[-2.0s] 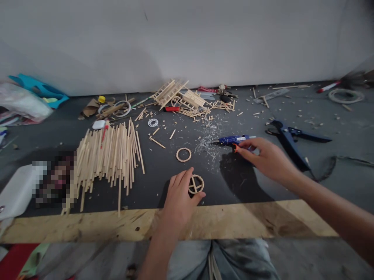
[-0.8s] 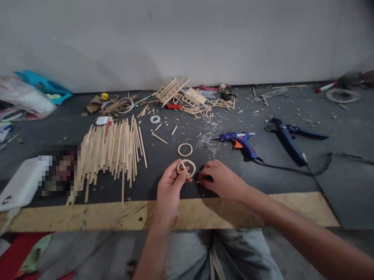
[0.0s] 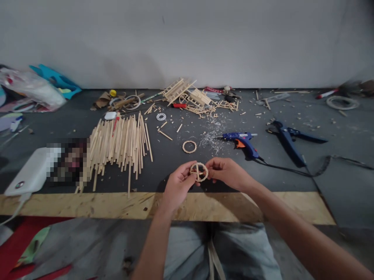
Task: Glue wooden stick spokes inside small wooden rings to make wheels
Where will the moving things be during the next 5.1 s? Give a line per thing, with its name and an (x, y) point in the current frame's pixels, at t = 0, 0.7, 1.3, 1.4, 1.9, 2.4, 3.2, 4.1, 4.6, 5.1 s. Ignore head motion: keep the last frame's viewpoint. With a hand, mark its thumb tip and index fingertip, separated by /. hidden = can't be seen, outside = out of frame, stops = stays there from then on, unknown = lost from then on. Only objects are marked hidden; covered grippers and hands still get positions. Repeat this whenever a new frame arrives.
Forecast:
right hand: (206, 174)/(204, 173) (202, 172)/(202, 172) (202, 172)/(201, 169) (202, 171)/(202, 167) (201, 173)/(199, 168) (201, 173)/(202, 163) (200, 170)/(203, 163) (200, 171)/(201, 165) (200, 172)/(199, 164) (201, 171)/(201, 160)

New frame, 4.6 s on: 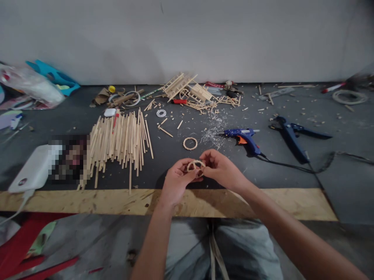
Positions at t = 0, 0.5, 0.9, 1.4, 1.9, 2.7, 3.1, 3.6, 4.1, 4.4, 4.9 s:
small wooden wheel with spokes: (196, 167) (195, 166) (195, 167) (195, 168) (195, 168) (206, 169) (209, 171) (206, 169) stops
blue hot glue gun: (243, 137) (243, 137) (243, 137) (243, 137) (243, 138) (234, 149) (232, 153) (255, 167) (254, 177) stops
left hand: (200, 170)/(197, 163) (200, 172)/(196, 162) (198, 169)/(196, 163) (197, 169)/(194, 162) (198, 170)/(193, 163) (208, 170)/(205, 163) (213, 173)/(211, 166) (209, 171)/(205, 163) stops
right hand: (201, 169)/(200, 161) (202, 167)/(202, 157) (201, 169)/(202, 159) (205, 168)/(207, 162) (249, 144)/(250, 141) (223, 166)/(222, 165) (219, 169)/(219, 172) (243, 177)/(240, 181) (242, 186)/(251, 202) (242, 186)/(249, 200) (242, 186)/(255, 206)

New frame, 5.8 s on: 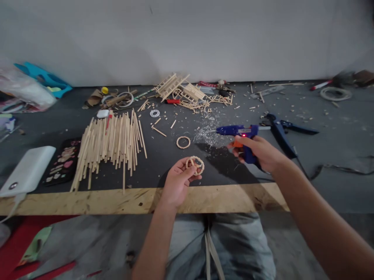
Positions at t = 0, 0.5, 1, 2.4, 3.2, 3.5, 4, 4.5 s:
small wooden wheel with spokes: (195, 166) (196, 165) (195, 166) (195, 164) (192, 159) (190, 158) (194, 161) (193, 162)
blue hot glue gun: (242, 135) (231, 139) stops
right hand: (234, 138)/(232, 144) (242, 141)/(246, 145) (202, 173)/(203, 173) (203, 173)/(204, 172) (197, 163)/(198, 164) (195, 161)/(194, 161) stops

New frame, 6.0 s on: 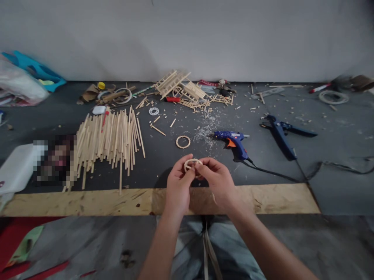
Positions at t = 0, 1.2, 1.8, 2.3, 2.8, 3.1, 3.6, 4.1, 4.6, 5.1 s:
left hand: (195, 167)/(192, 157) (187, 162)/(192, 162) (199, 170)/(190, 158) (197, 170)/(189, 159) (192, 165)/(187, 160) (193, 166)/(189, 160) (194, 165)/(195, 165) stops

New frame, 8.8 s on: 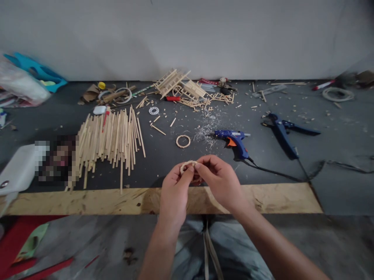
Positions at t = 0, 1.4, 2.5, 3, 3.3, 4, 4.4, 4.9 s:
small wooden wheel with spokes: (189, 167) (198, 176) (195, 174) (194, 172) (195, 172) (193, 177) (195, 178) (197, 178)
left hand: (194, 166)/(196, 165) (201, 173)/(201, 172) (201, 175)/(201, 170) (200, 177)/(202, 177) (201, 176)/(202, 174) (198, 176)/(198, 179) (199, 179)/(200, 178) (198, 180)/(203, 177)
right hand: (196, 164)/(195, 167) (205, 170)/(201, 174) (204, 170)/(202, 177) (202, 171)/(200, 177) (204, 170)/(200, 176) (211, 166)/(206, 169) (214, 170)/(211, 175) (206, 177)/(205, 179)

